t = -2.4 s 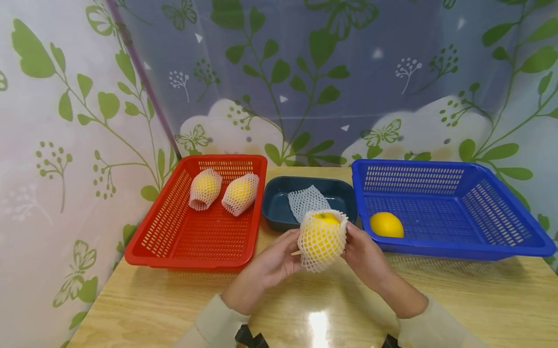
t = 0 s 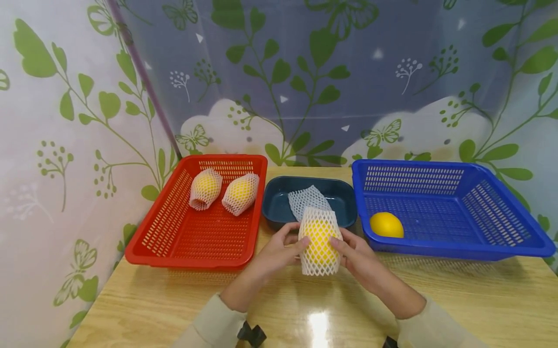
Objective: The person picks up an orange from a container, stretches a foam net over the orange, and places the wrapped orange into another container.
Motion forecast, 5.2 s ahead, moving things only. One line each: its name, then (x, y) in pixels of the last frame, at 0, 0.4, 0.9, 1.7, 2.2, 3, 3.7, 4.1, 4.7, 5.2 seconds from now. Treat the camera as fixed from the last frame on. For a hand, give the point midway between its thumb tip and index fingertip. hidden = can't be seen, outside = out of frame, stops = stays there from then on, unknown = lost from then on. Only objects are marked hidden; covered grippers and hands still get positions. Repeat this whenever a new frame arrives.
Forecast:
orange wrapped in white foam net: (320, 242) (319, 241) (321, 247) (320, 241) (320, 244) (299, 232) (222, 194) (193, 190) (194, 197) (192, 208)
left hand: (306, 229) (307, 227) (311, 234) (307, 227) (309, 229) (296, 217) (222, 184) (200, 180) (204, 193) (205, 201)
right hand: (325, 229) (324, 230) (329, 238) (327, 229) (328, 229) (314, 216) (277, 211) (245, 221) (237, 236) (237, 238)

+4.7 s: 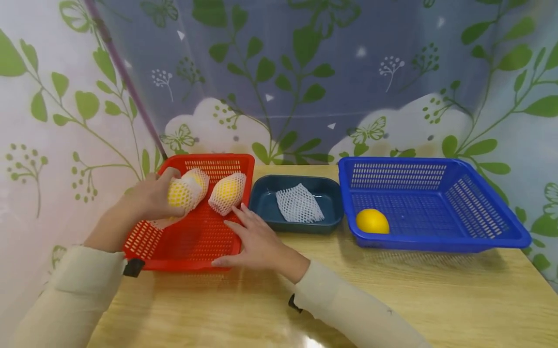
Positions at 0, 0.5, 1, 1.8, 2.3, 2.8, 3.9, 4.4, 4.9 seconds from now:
orange wrapped in white foam net: (177, 198) (176, 209) (179, 222) (185, 220) stops
left hand: (188, 194) (190, 202) (192, 215) (198, 207) (209, 201) (254, 205) (350, 211) (356, 215) (356, 215)

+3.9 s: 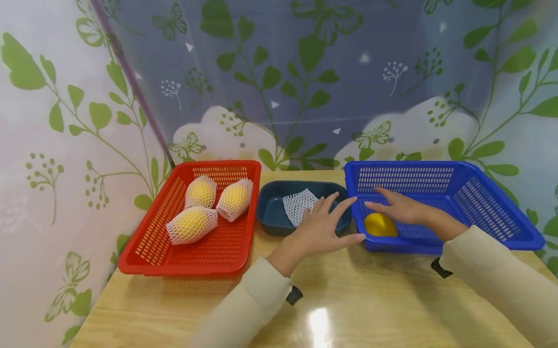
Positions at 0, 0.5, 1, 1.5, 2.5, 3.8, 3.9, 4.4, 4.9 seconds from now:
orange: (380, 226) (380, 226) (379, 225) (380, 226) (379, 194) (323, 224) (321, 223) (321, 226) (321, 230)
right hand: (365, 195) (363, 210) (365, 218) (365, 221) (368, 184) (318, 221) (320, 215) (326, 205) (322, 213)

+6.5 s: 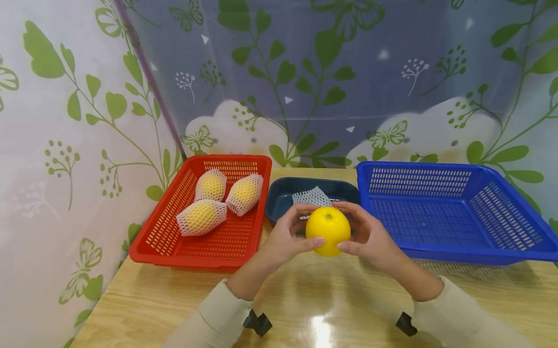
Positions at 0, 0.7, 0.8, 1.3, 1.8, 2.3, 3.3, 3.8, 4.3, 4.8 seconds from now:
orange: (328, 231) (323, 249) (322, 255) (318, 264) (315, 266) (317, 270) stops
left hand: (319, 219) (316, 237) (315, 242) (312, 253) (311, 254) (313, 259) stops
right hand: (331, 220) (326, 239) (323, 243) (319, 254) (320, 247) (321, 181) (324, 196) (325, 206) (324, 207) (324, 192)

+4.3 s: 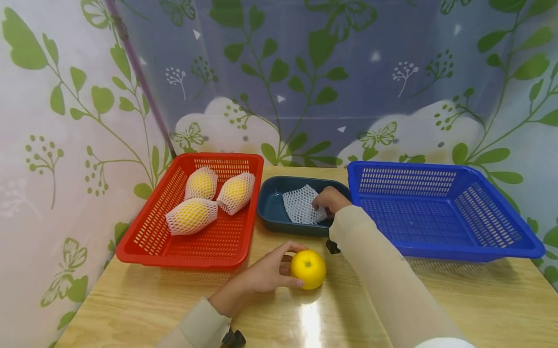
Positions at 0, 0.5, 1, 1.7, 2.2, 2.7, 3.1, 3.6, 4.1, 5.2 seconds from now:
white foam net: (303, 205) (303, 199) (295, 184) (307, 216) (311, 216) (309, 214) (306, 222) (319, 229) (325, 264) (311, 251)
left hand: (304, 260) (305, 260) (304, 260) (303, 260) (296, 247) (293, 203) (294, 206) (295, 208) (305, 229) (297, 229)
right hand: (316, 206) (316, 192) (308, 176) (328, 213) (331, 215) (327, 217) (321, 223) (331, 199) (318, 215) (316, 234)

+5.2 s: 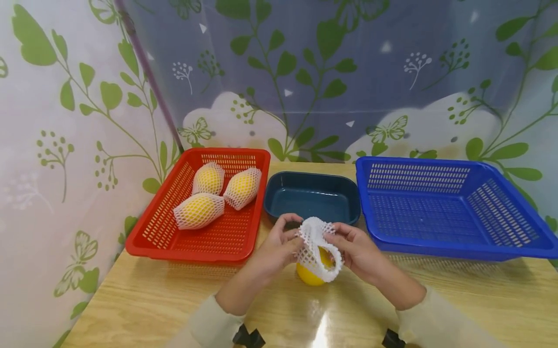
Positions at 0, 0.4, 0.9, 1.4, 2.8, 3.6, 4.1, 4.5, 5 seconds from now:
orange: (314, 268) (314, 268) (314, 268) (314, 268) (315, 259) (326, 234) (322, 235) (321, 234) (325, 231)
white foam net: (317, 248) (316, 256) (316, 264) (313, 265) (314, 261) (324, 234) stops
left hand: (303, 226) (304, 247) (299, 256) (297, 258) (299, 246) (305, 222) (303, 220) (302, 220) (303, 224)
right hand: (323, 231) (327, 240) (329, 247) (328, 251) (327, 248) (334, 221) (334, 223) (335, 219) (338, 220)

